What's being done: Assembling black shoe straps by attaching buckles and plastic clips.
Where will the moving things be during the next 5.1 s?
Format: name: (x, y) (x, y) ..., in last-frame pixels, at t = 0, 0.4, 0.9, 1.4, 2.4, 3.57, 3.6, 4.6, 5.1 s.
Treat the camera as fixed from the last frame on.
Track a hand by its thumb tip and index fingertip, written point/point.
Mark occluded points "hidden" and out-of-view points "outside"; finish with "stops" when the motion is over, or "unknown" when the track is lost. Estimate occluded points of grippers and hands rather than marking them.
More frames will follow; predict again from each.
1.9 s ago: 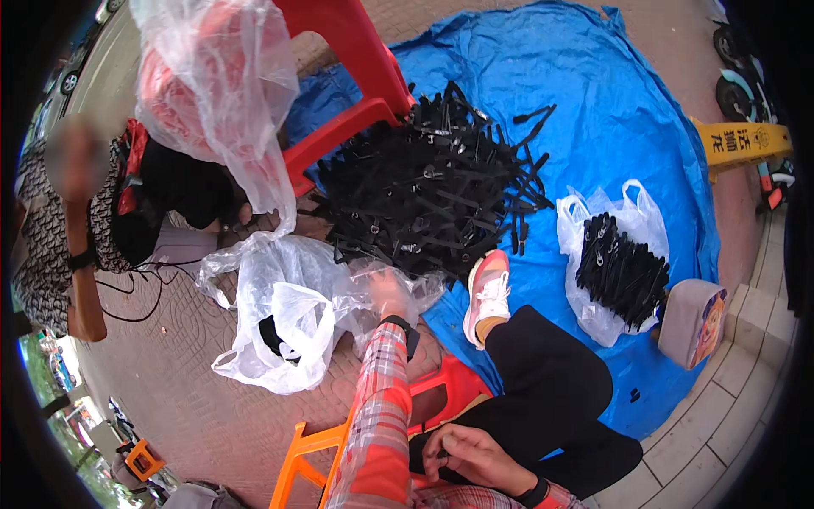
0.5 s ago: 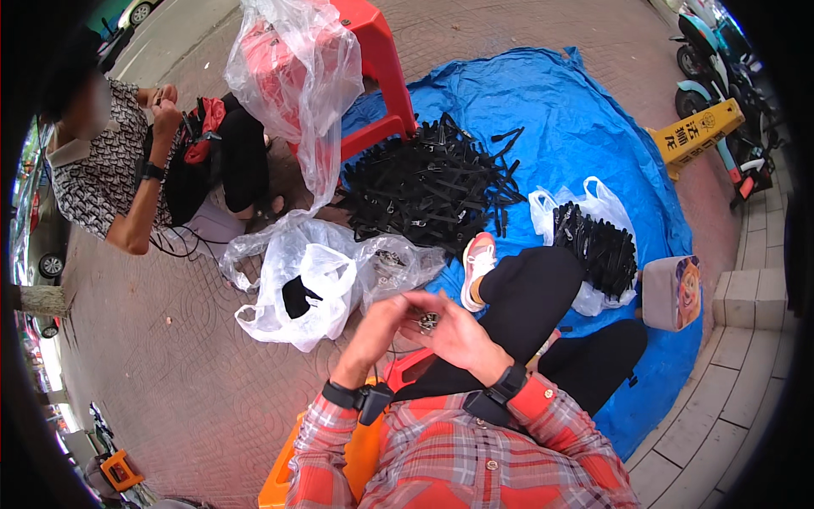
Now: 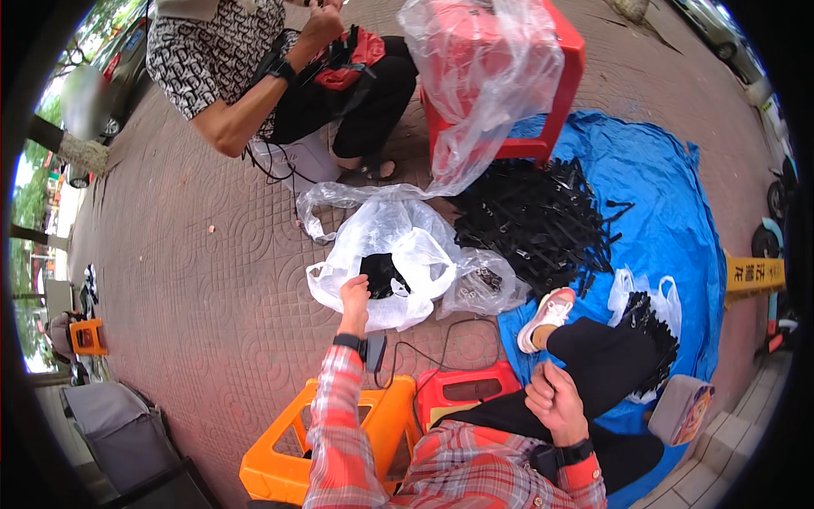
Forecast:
bundle of black straps: hidden hidden (404, 286) (361, 283) (491, 378) (511, 392) (517, 394) (603, 396) (632, 411)
thin black strap: hidden hidden hidden hidden hidden (501, 320) (501, 320) (501, 320) (483, 317)
left hand: (369, 282)/(371, 274) (395, 272)/(376, 265) (411, 289)/(408, 292) (371, 294)/(378, 286) (495, 376)/(506, 380) (428, 340)/(437, 329) (434, 338)/(442, 330) (612, 401)/(614, 369) (488, 329)/(476, 325)
right hand: (554, 359)/(545, 377) (574, 358)/(560, 370) (576, 364)/(561, 374) (547, 368)/(528, 374) (540, 376)/(525, 370) (522, 374)/(528, 393) (534, 378)/(537, 395) (585, 405)/(586, 393) (647, 397)/(639, 405)

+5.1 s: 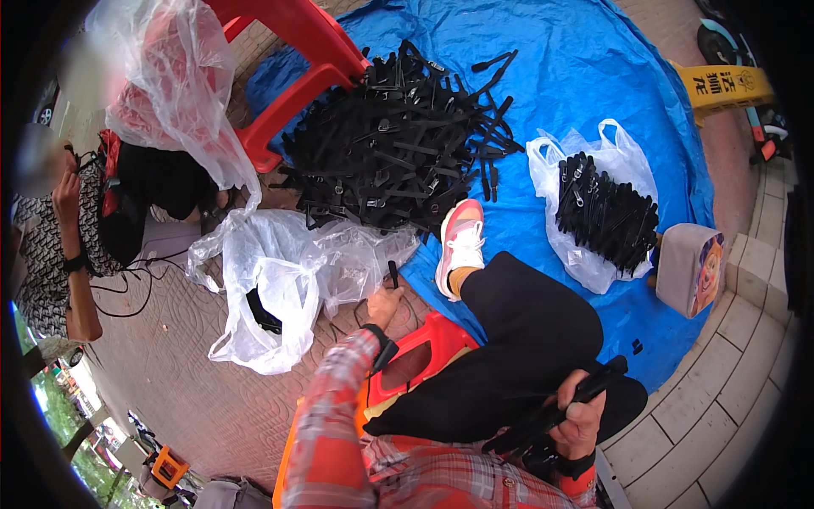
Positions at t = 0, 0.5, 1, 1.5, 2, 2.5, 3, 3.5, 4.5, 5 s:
handful of metal buckles: hidden hidden hidden hidden (567, 473) (432, 410) (480, 441) (501, 439) (515, 449) (505, 445)
bundle of black straps: (560, 410) (547, 427) (489, 490) (557, 453) (547, 477) (533, 503) stops
thin black strap: (393, 275) (309, 338) hidden hidden hidden hidden hidden hidden hidden hidden
black shoe strap with buckle: hidden hidden hidden hidden hidden hidden (522, 404) (563, 408) (544, 441) (540, 445)
black shoe strap with buckle: hidden hidden hidden hidden hidden hidden hidden (538, 411) (547, 428) (545, 429)
left hand: (400, 289)/(389, 289) (303, 336)/(302, 337) (341, 389)/(352, 356) (516, 429)/(536, 423) (554, 440)/(560, 435) (445, 404)/(460, 379) (489, 434)/(505, 421) (508, 435)/(520, 422) (514, 444)/(522, 438) (512, 446)/(523, 436)
right hand: (570, 405)/(566, 405) (577, 405)/(573, 404) (505, 444)/(497, 443) (574, 443)/(567, 435) (585, 469)/(566, 462) (531, 432)/(536, 426) (521, 414)/(522, 406) (557, 421)/(573, 400) (529, 453)/(551, 436) (521, 451)/(547, 439)

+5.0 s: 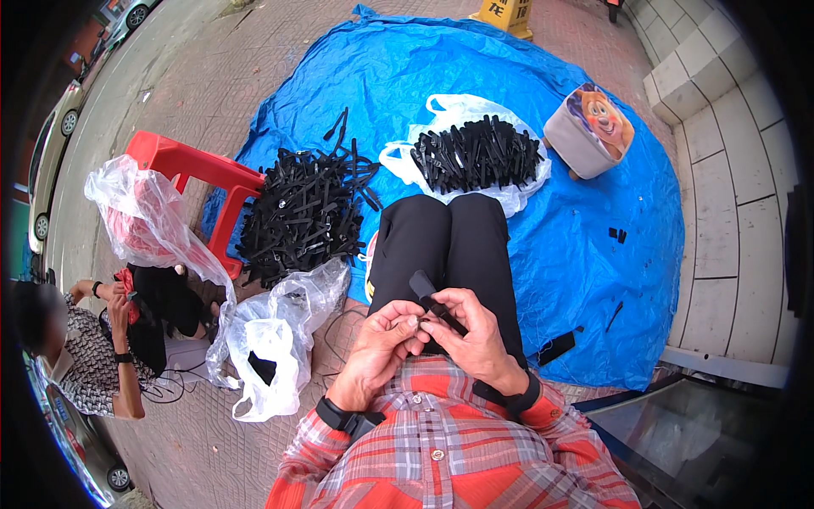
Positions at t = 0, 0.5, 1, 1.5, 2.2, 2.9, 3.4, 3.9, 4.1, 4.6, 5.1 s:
handful of metal buckles: (404, 323) (392, 317) (391, 338) (387, 351) (383, 342) (392, 341) (387, 335) (389, 337) (388, 336) (388, 332) (374, 335)
black shoe strap with buckle: (440, 309) (429, 324) (415, 330) (410, 344) (404, 334) (431, 328) (419, 328) (425, 323) (424, 322) (424, 320) (399, 325)
left hand: (411, 321)/(420, 309) (400, 314)/(407, 298) (420, 340)/(424, 324) (420, 353)/(421, 336) (418, 339)/(415, 329) (420, 331)/(414, 317) (414, 327)/(417, 316) (417, 326)/(421, 321) (417, 325)/(420, 320) (419, 326)/(416, 323) (399, 322)/(402, 308)
right hand: (429, 325)/(436, 297) (448, 328)/(435, 313) (435, 333)/(427, 324) (432, 348)/(428, 357) (422, 344)/(428, 338) (420, 318)/(427, 317) (423, 315)/(423, 323) (430, 309)/(428, 321) (428, 308)/(427, 320) (417, 314)/(417, 320) (403, 347)/(405, 329)

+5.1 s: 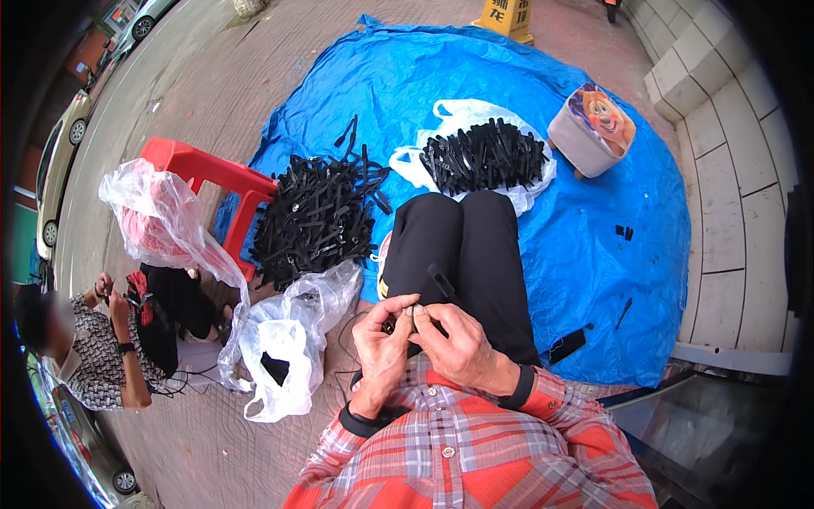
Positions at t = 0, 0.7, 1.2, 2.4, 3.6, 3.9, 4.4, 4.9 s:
handful of metal buckles: (389, 323) (393, 327) (391, 327) (388, 352) hidden hidden hidden hidden
black shoe strap with buckle: (413, 313) (425, 307) (426, 310) (415, 322) (421, 327) (430, 329) stops
left hand: (413, 311)/(415, 297) (419, 314)/(422, 304) (418, 318)/(422, 308) (405, 332)/(415, 311) (426, 338)/(418, 318) (434, 339)/(427, 320) (437, 338)/(431, 319) (437, 351)/(437, 329)
right hand: (418, 334)/(420, 315) (438, 298)/(434, 308) (440, 298)/(436, 307) (423, 343)/(414, 330) (429, 320)/(418, 320) (437, 319)/(432, 319) (442, 325)/(439, 313) (435, 340)/(432, 340)

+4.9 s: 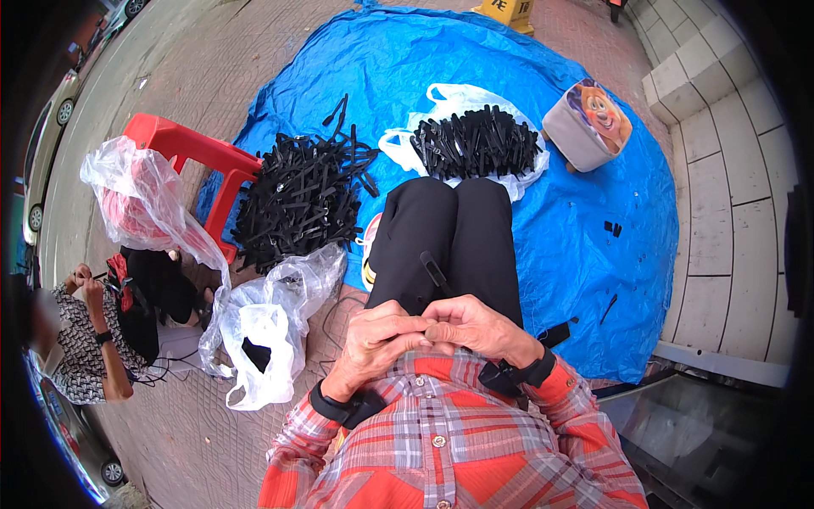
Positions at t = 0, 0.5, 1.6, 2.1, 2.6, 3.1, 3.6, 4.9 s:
handful of metal buckles: hidden hidden (380, 309) (396, 297) (391, 313) (387, 322) (391, 319) (392, 309)
black shoe strap with buckle: (425, 318) (429, 318) (454, 224) stops
black shoe strap with buckle: (434, 271) (434, 269) (442, 265) (448, 275) (420, 311) (412, 317) (419, 306) (432, 297)
left hand: (428, 344)/(428, 320) (411, 311)/(420, 314) (385, 293)/(389, 285) (408, 299)/(408, 276) (422, 320)/(423, 301) (423, 327)/(423, 312) (425, 313)/(419, 301) (424, 303)/(424, 297)
right hand: (426, 332)/(422, 332) (429, 312)/(437, 320) (441, 286)/(444, 247) (450, 296)/(449, 268) (433, 315)/(428, 316) (431, 317)/(427, 324) (426, 295)/(432, 296) (437, 286)/(431, 295)

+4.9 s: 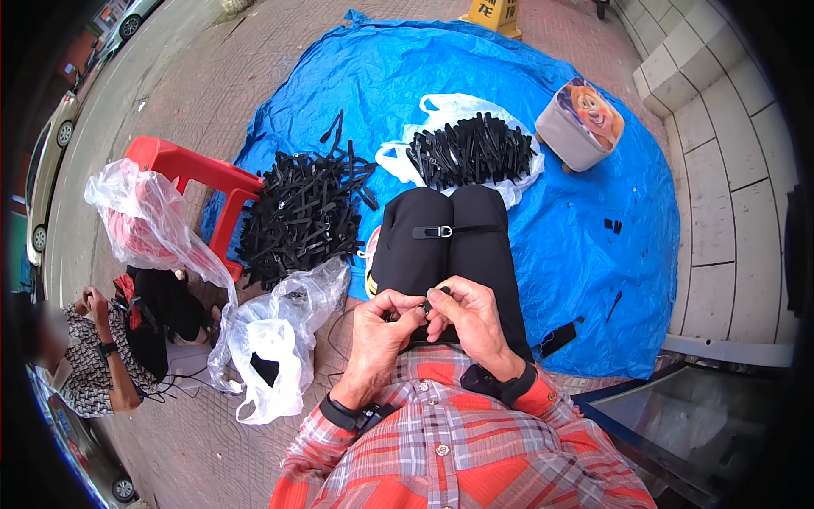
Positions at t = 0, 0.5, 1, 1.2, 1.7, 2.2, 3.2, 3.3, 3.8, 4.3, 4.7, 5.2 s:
black shoe strap with buckle: (430, 303) (429, 304) (428, 306) (423, 306) (411, 305) (417, 312) (430, 314) (429, 315) (418, 313) (432, 296) (457, 253) (457, 253)
left hand: (422, 308)/(422, 303) (421, 314)/(417, 307) (423, 313)/(418, 309) (426, 311)/(423, 305) (403, 311)/(411, 293) (404, 318)/(412, 300) (432, 324)/(427, 307) (433, 326)/(428, 309) (428, 331)/(417, 301) (419, 305)/(422, 301) (365, 294)/(373, 283) (394, 311)/(397, 302)
right hand: (433, 291)/(429, 301) (430, 294)/(427, 305) (426, 299)/(426, 308) (425, 310)/(429, 304) (425, 327)/(421, 304) (422, 319)/(423, 308) (442, 309)/(443, 291) (440, 311)/(442, 292) (432, 315)/(432, 326) (442, 298)/(446, 295) (442, 292)/(447, 284) (453, 314)/(448, 299)

